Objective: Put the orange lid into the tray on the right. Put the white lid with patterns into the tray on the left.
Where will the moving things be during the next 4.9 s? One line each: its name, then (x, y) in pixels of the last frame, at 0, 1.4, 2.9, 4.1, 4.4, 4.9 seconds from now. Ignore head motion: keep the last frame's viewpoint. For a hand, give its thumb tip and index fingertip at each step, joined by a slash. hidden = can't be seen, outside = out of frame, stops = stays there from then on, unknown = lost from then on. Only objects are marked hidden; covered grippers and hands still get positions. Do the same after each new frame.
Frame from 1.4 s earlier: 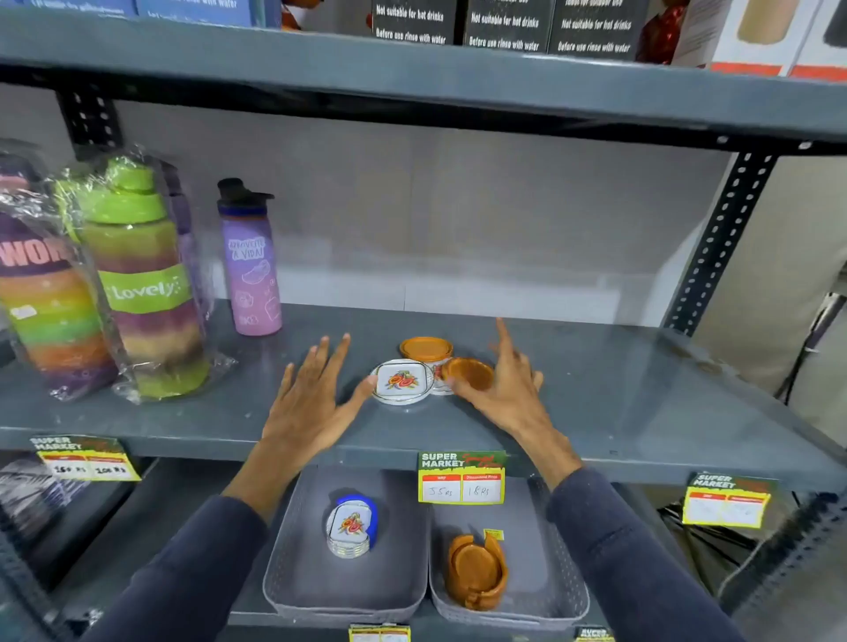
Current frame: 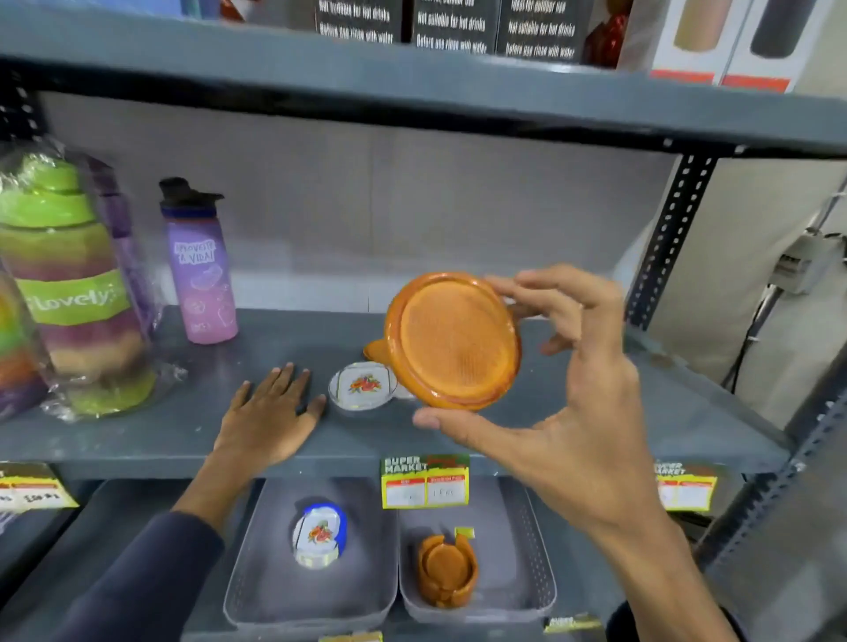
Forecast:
orange round lid: (453, 340) (447, 557) stops
white floral patterned lid: (363, 385) (363, 385) (361, 383) (293, 523) (279, 574) (294, 549)
right hand: (406, 429)/(510, 285) (432, 592)/(457, 523) (340, 403)/(380, 338) outside/(339, 493) (259, 615)/(297, 558) (273, 569)/(304, 542)

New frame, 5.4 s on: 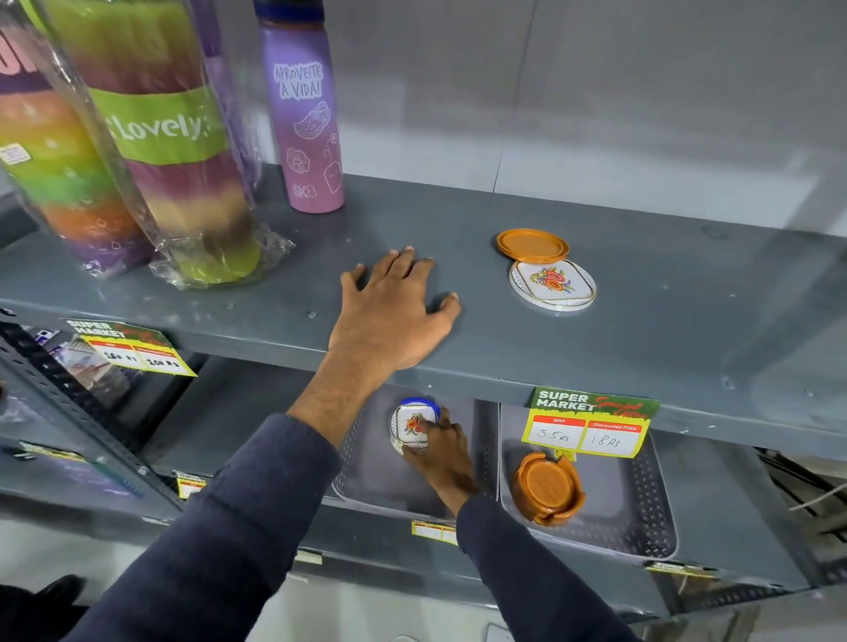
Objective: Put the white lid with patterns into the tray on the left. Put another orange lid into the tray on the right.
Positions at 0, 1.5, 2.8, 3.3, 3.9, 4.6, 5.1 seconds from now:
orange round lid: (532, 245) (531, 244) outside outside (575, 490) (554, 483) (555, 484)
right hand: (402, 449)/(418, 423) (502, 252)/(579, 191) outside/(791, 79) outside/(829, 265) (557, 518)/(593, 479) (539, 512)/(571, 475) (588, 503)/(620, 482)

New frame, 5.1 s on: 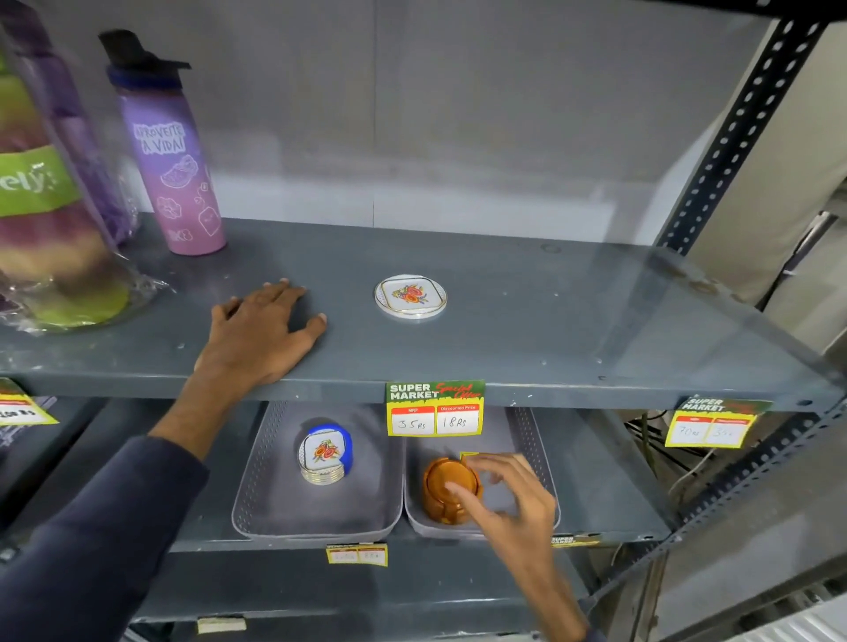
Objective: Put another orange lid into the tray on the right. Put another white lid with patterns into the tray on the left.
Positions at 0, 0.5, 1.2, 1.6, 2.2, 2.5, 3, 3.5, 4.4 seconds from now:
white floral patterned lid: (410, 295) (406, 292) (377, 198) (338, 207) (286, 471) (294, 456) (315, 445) stops
right hand: (448, 479)/(470, 455) (375, 301)/(432, 231) (336, 281)/(448, 125) (292, 366)/(407, 167) (264, 486)/(297, 460) (275, 482)/(308, 466) (303, 476)/(323, 448) (370, 463)/(397, 444) (417, 502)/(437, 454)

